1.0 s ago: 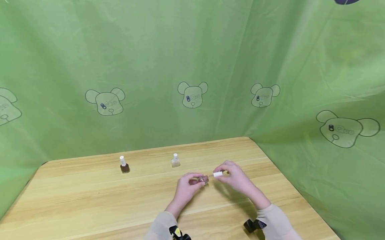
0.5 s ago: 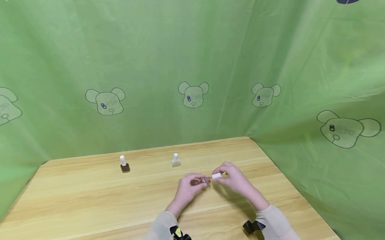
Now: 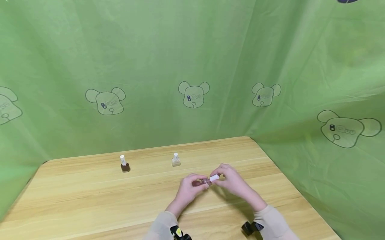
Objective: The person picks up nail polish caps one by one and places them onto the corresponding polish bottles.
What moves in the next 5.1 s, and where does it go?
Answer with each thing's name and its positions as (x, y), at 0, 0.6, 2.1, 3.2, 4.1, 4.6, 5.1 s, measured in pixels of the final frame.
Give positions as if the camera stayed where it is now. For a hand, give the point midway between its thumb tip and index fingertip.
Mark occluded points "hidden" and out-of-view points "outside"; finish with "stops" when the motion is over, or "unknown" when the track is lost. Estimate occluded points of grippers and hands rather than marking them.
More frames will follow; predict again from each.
right hand: (221, 179) (219, 176) (220, 174) (220, 173) (219, 172) (220, 175) (218, 172)

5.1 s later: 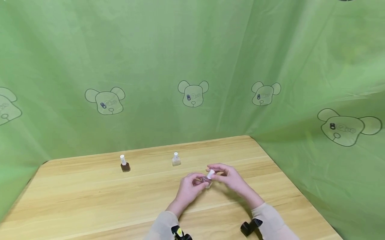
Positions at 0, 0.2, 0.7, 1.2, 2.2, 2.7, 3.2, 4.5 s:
pink nail polish bottle: (206, 181) (207, 181) (208, 183) (207, 181) (207, 182) (206, 182) (205, 179) (210, 159)
white nail polish brush cap: (211, 174) (211, 175) (213, 176) (210, 173) (211, 175) (211, 175) (208, 172) (212, 153)
left hand: (217, 180) (217, 180) (218, 182) (217, 180) (217, 181) (217, 181) (215, 177) (220, 158)
right hand: (218, 171) (218, 172) (221, 174) (219, 170) (220, 174) (220, 173) (223, 168) (248, 159)

